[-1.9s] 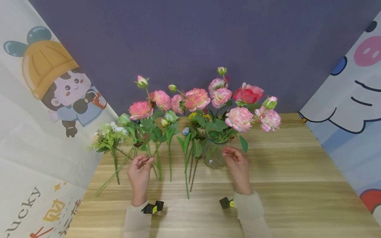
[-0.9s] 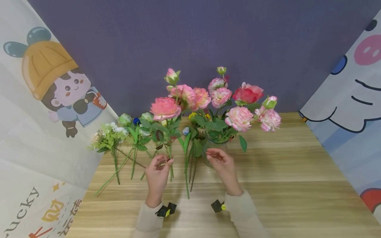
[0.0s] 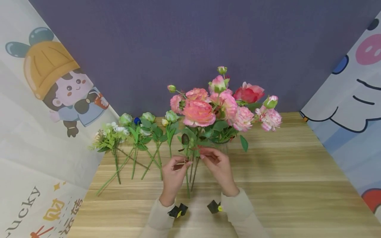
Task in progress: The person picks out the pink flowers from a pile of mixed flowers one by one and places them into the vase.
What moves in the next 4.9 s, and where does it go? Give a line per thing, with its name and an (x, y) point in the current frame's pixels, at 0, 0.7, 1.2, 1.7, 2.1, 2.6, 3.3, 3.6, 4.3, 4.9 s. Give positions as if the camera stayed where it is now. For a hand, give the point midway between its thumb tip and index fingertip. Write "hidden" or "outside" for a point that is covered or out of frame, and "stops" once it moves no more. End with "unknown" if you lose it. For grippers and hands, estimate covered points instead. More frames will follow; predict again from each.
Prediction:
pink peony stem with two blooms and a bud: (206, 122) (215, 123) (215, 122) (217, 112) (224, 103) (230, 93) (232, 91) (234, 90) (240, 87) (256, 78)
left hand: (190, 162) (200, 162) (203, 162) (198, 153) (205, 153) (214, 146) (221, 142) stops
right hand: (202, 154) (204, 157) (205, 154) (209, 147) (215, 138) (221, 129) (224, 128) (226, 127) (228, 123) (236, 116)

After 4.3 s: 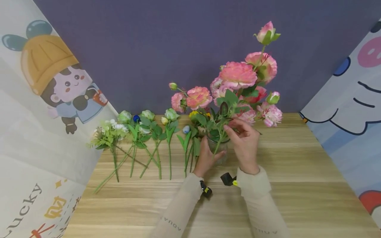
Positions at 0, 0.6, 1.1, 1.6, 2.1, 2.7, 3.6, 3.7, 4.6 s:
pink peony stem with two blooms and a bud: (242, 87) (260, 78) (278, 73) (257, 82) (241, 90) (227, 98) (209, 107) stops
right hand: (229, 124) (238, 117) (245, 112) (236, 117) (229, 122) (222, 128) (216, 133) stops

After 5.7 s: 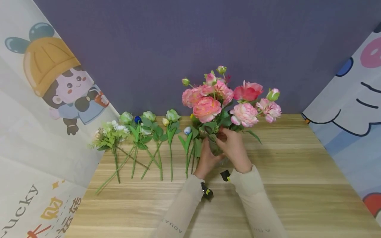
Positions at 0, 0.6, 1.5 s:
right hand: (219, 137) (227, 129) (245, 155)

